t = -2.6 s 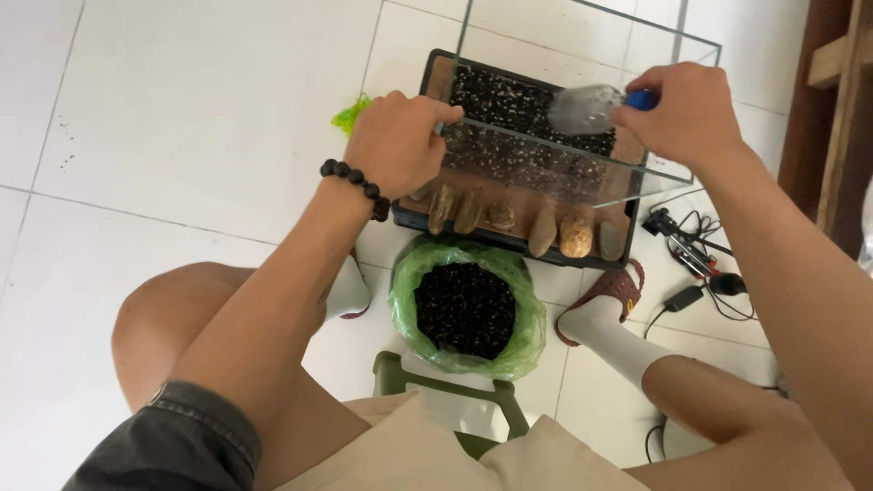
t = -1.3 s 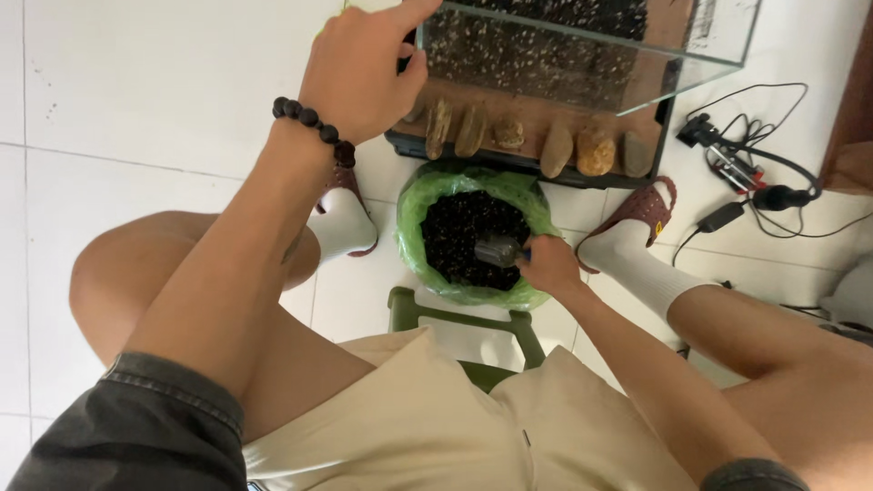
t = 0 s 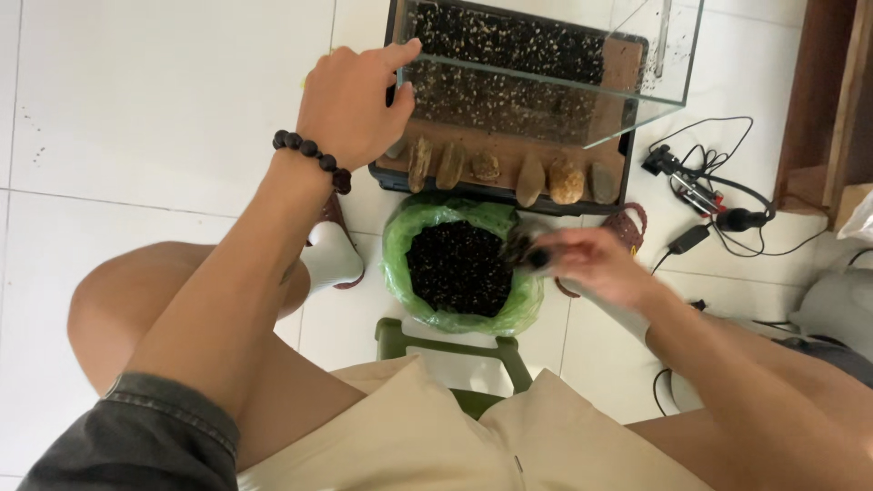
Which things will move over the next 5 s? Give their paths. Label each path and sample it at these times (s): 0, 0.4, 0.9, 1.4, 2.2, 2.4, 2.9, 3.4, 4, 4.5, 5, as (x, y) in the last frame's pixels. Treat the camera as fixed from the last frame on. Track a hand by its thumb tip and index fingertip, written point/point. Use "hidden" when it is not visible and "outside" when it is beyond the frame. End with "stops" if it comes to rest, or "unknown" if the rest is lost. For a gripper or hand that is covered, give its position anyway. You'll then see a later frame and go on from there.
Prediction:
clear scoop with blue handle: (524, 252) (653, 28) (615, 81) (656, 19) (490, 279) (464, 280) (451, 281) (459, 293) (527, 210) (551, 13) (525, 2)
left hand: (401, 77)/(418, 34) (404, 83)/(417, 44) (403, 86)/(418, 48) (403, 85)/(419, 46) (400, 82)/(417, 41) (406, 82)/(421, 41) (399, 81)/(414, 43) (403, 76)/(417, 51) (404, 74)/(417, 41) (399, 79)/(421, 54) (397, 77)/(421, 54)
right hand: (549, 272)/(532, 246) (716, 19)/outside (644, 59)/(625, 52) (709, 36)/(697, 27) (511, 290)/(513, 282) (483, 292)/(485, 279) (468, 297)/(477, 284) (478, 309)/(477, 291) (545, 252)/(541, 221) (581, 3)/outside (549, 4)/outside

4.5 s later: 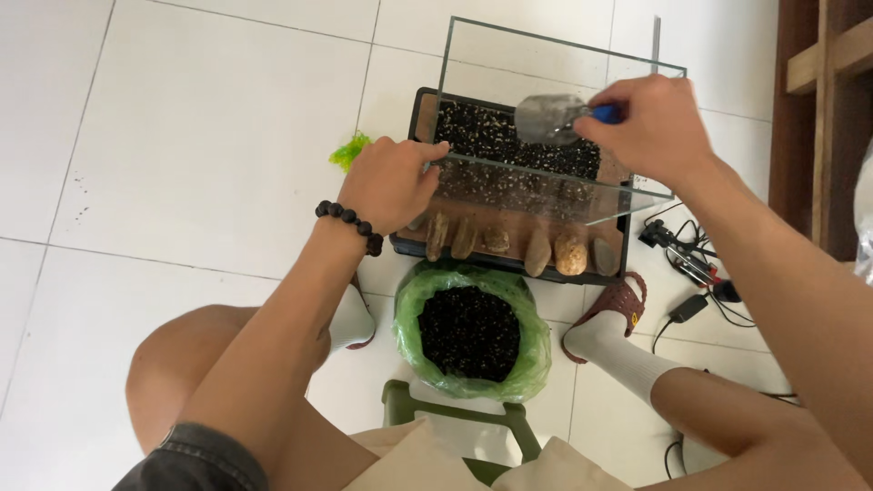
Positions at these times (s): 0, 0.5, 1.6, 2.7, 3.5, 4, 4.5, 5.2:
clear scoop with blue handle: (558, 119) (535, 108) (643, 119) (481, 326) (505, 341) (591, 102) (519, 136) (618, 130)
right hand: (583, 114)/(593, 102) (556, 111)/(573, 105) (695, 144)/(698, 147) (497, 340)/(504, 334) (524, 366)/(510, 343) (642, 110)/(636, 97) (550, 125)/(557, 119) (640, 133)/(655, 133)

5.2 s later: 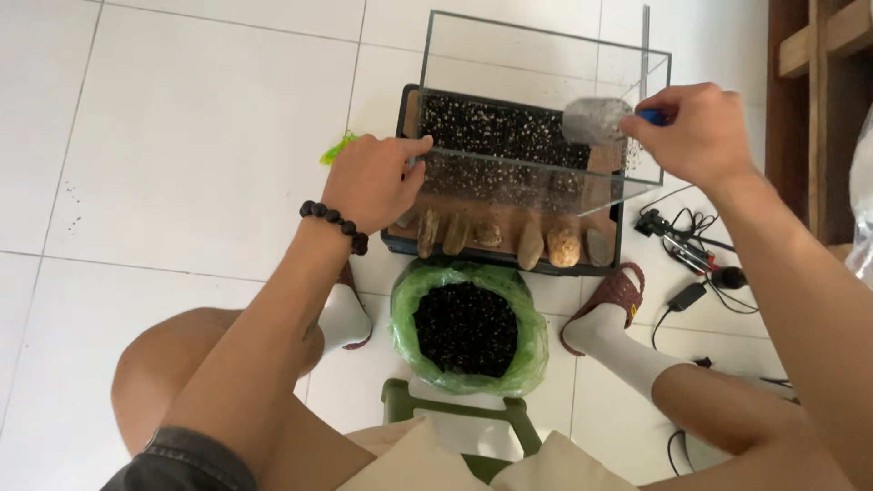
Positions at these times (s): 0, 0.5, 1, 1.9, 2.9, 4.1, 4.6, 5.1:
clear scoop with blue handle: (603, 120) (513, 316) (481, 324) (486, 324) (638, 104) (576, 118) (608, 134) (515, 311)
right hand: (624, 123)/(640, 122) (544, 337)/(542, 317) (495, 333)/(503, 325) (510, 336)/(494, 327) (663, 103)/(674, 104) (619, 110)/(629, 100) (646, 123)/(661, 107) (555, 314)/(549, 299)

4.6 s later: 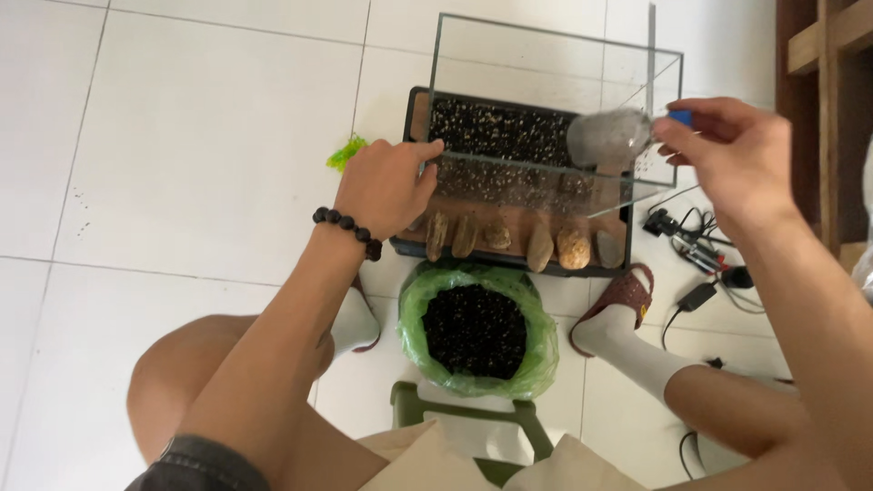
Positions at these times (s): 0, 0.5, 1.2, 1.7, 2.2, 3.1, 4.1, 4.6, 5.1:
clear scoop with blue handle: (615, 138) (520, 315) (452, 328) (477, 334) (535, 297) (572, 115) (638, 117) (512, 322) (482, 327)
right hand: (655, 127)/(669, 110) (562, 319)/(555, 304) (473, 328)/(478, 320) (505, 330)/(497, 327) (565, 297)/(548, 287) (610, 94)/(615, 91) (688, 128)/(684, 121) (552, 322)/(542, 315) (500, 328)/(502, 325)

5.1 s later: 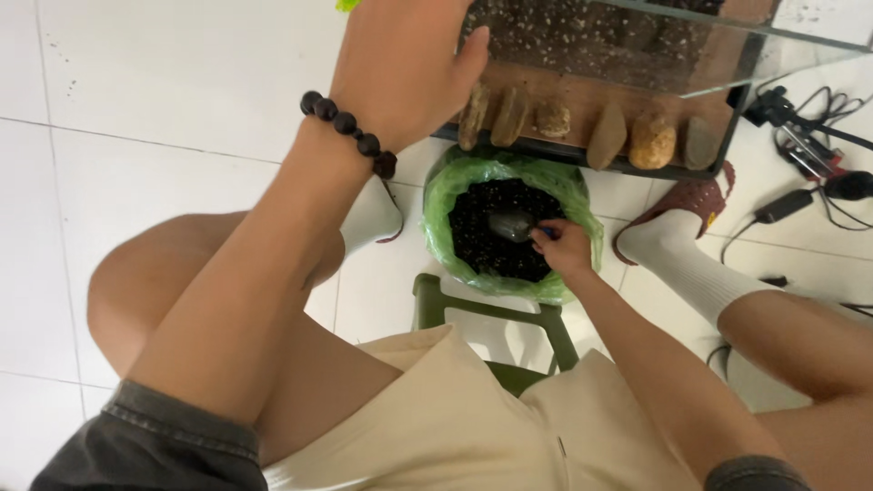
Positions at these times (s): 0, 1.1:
clear scoop with blue handle: (514, 226) (555, 220)
right hand: (535, 229)/(537, 225) (598, 230)/(583, 207)

